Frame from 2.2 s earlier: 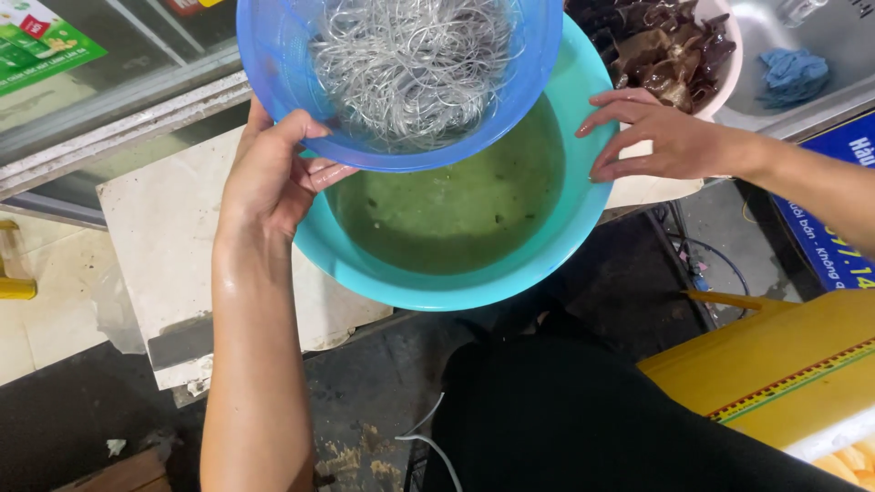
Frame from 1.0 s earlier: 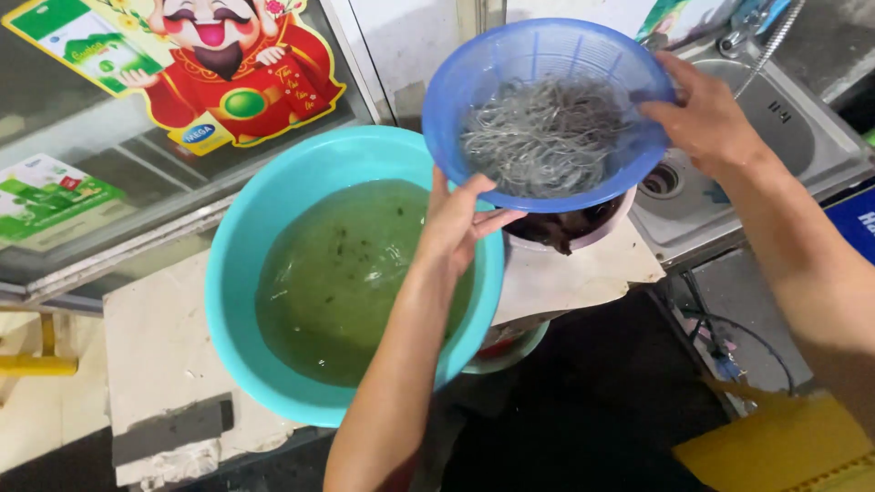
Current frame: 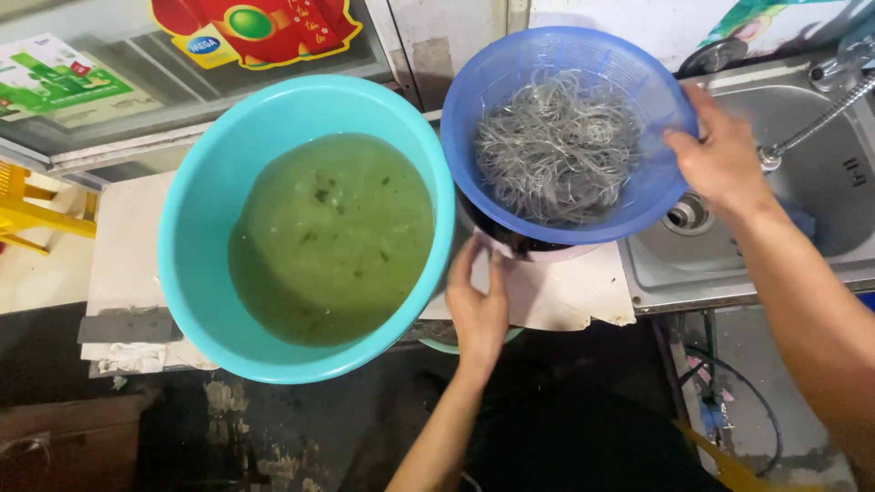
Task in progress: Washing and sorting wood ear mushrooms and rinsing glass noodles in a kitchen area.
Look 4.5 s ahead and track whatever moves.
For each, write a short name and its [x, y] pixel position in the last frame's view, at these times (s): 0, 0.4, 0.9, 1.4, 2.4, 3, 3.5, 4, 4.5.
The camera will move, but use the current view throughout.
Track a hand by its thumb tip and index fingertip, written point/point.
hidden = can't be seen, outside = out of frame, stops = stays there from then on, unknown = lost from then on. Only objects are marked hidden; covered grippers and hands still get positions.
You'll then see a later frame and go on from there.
blue colander of glass noodles: [569, 135] [597, 106] [397, 86] [209, 67] [86, 205] [64, 195] stops
pink bowl of wood ear mushrooms: [536, 225] [531, 192] [572, 193] [252, 199] [134, 241] stops
flexible chrome faucet sprayer: [768, 159] [768, 159] [768, 159] [768, 159] [768, 159] [768, 159] [768, 159] [747, 119] [688, 86]
left hand: [506, 252]/[481, 234] [496, 226]/[507, 226] [490, 255]/[475, 223] [174, 258]/[174, 232] [65, 293]/[93, 285] [12, 259]/outside [177, 235]/[163, 222] unknown
right hand: [672, 133]/[683, 85] [709, 130]/[689, 80] unknown

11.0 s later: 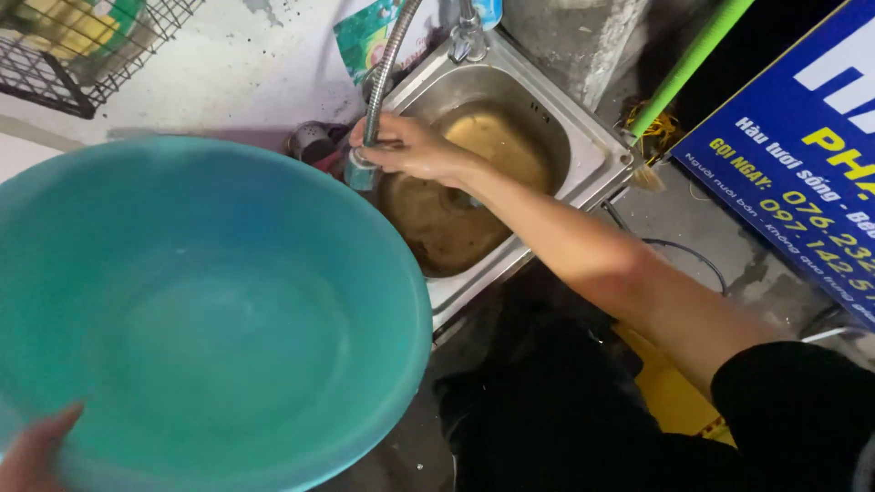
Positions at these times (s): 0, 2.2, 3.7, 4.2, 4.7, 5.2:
large turquoise plastic basin: [198, 317] [174, 332] [212, 328] [242, 316] [265, 309] [190, 336]
flexible chrome faucet sprayer: [361, 168] [378, 174] [378, 174] [343, 249] [336, 204] [338, 205]
blue cloth: hidden [516, 88] [441, 249] [441, 249] [441, 249] [453, 220]
chrome tap handle: [466, 38] [466, 38] [438, 55] [431, 79] stops
left hand: [44, 442]/[56, 423] [68, 430]/[19, 395] [108, 394]/[88, 355] [147, 372]/[96, 321] [172, 374]/[118, 329] [123, 423]/[73, 361]
right hand: [363, 152]/[354, 131] [502, 46]/[494, 47] [442, 107]/[425, 58] [365, 222]/[342, 216] [348, 189]/[334, 171] [459, 215]/[456, 205]

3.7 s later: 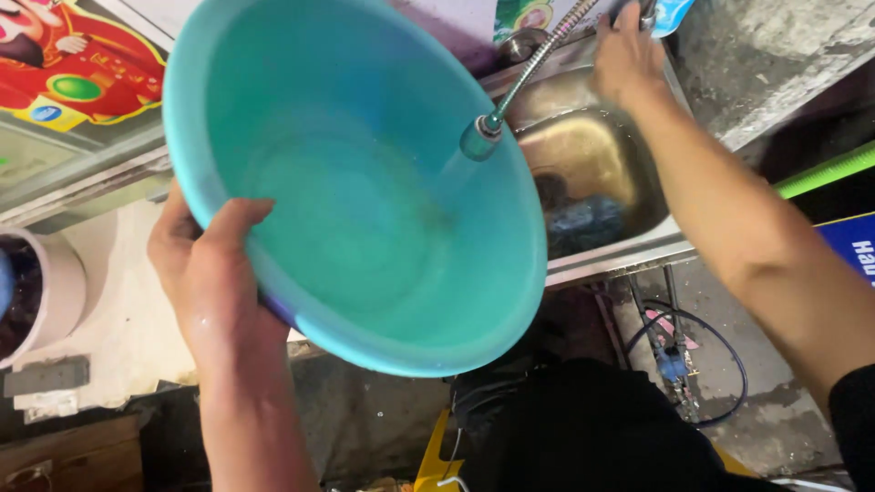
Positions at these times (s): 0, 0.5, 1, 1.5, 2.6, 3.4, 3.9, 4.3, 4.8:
large turquoise plastic basin: [355, 184] [384, 187] [398, 190] [332, 183] [342, 188] [366, 182] [363, 200] [464, 146] [509, 146]
flexible chrome faucet sprayer: [481, 137] [488, 169] [500, 121] [515, 119] [515, 119] [482, 159] [569, 135] [572, 150] [600, 162]
blue cloth: [588, 223] [588, 223] [588, 223] [547, 195] [710, 85] [606, 220] stops
chrome tap handle: [633, 16] [629, 37] [629, 37] [629, 37] [629, 37] [629, 37] [629, 37] [629, 37] hidden
left hand: [254, 201]/[244, 158] [290, 197]/[259, 129] [304, 211]/[270, 147] [257, 234]/[232, 156] [273, 225]/[236, 131] [322, 209]/[265, 125] [355, 248]/[293, 174] [520, 241]/[480, 147] [502, 271]/[511, 170]
right hand: [598, 76]/[607, 17] [505, 153]/[478, 139] [487, 115]/[479, 92] [549, 194]/[548, 183] [707, 39]/[709, 56] [475, 136]/[464, 130] [554, 140]/[561, 130] [574, 167]/[553, 142] unknown

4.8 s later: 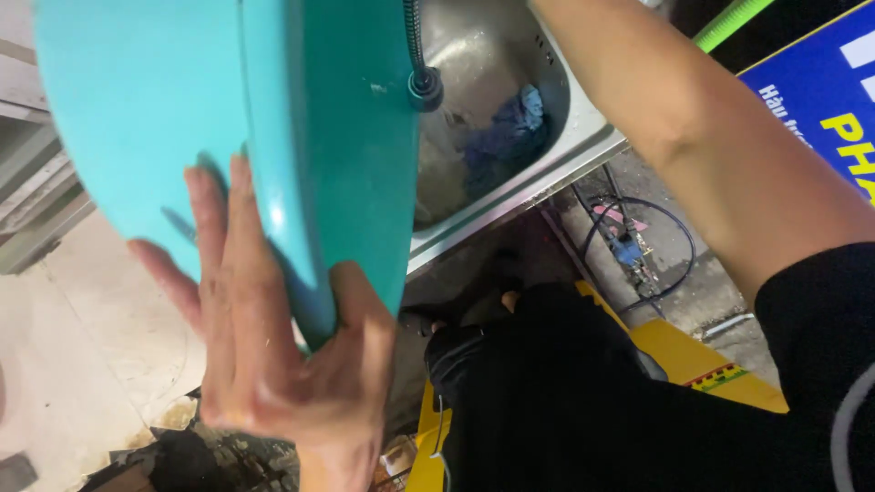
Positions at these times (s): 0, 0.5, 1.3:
large turquoise plastic basin: [239, 144] [163, 224] [293, 214]
left hand: [318, 281]/[241, 174] [278, 397]/[198, 357] [310, 459]/[274, 444]

